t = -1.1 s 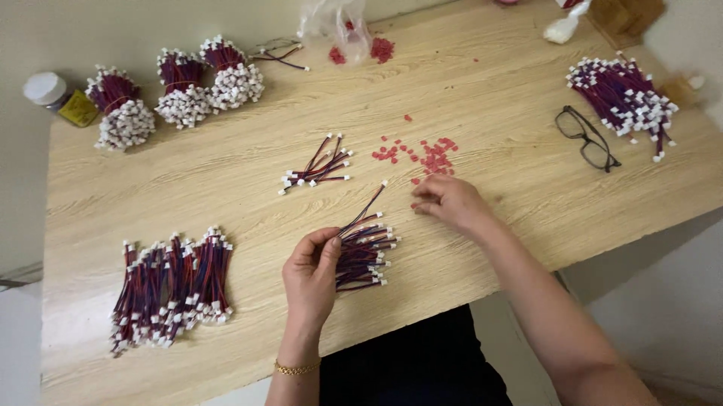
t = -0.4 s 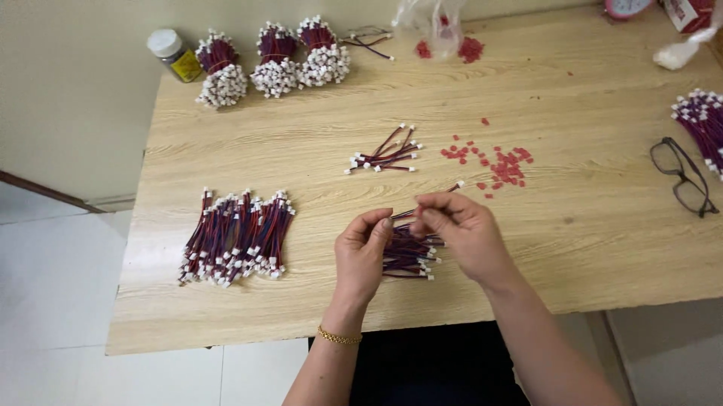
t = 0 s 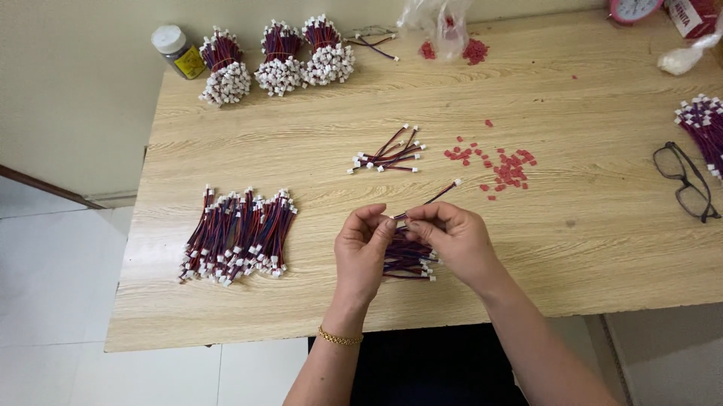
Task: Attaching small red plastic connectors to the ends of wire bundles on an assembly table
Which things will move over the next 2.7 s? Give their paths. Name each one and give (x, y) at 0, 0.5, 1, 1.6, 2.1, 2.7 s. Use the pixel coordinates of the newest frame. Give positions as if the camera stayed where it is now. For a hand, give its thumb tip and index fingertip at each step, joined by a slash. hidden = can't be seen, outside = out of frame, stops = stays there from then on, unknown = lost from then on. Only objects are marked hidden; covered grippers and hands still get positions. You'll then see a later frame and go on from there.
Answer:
single red and blue wire with white plugs: (426, 203) (425, 207) (415, 214) (407, 215) (412, 211) (397, 154)
left hand: (393, 220)/(384, 207) (395, 222)/(385, 208) (395, 228)/(384, 208) (390, 235)/(381, 212) (398, 253)/(394, 226) (378, 168)/(375, 165)
right hand: (411, 225)/(409, 215) (411, 229)/(407, 214) (401, 231)/(397, 224) (393, 240)/(386, 231) (389, 250)/(387, 247) (475, 204)/(470, 191)

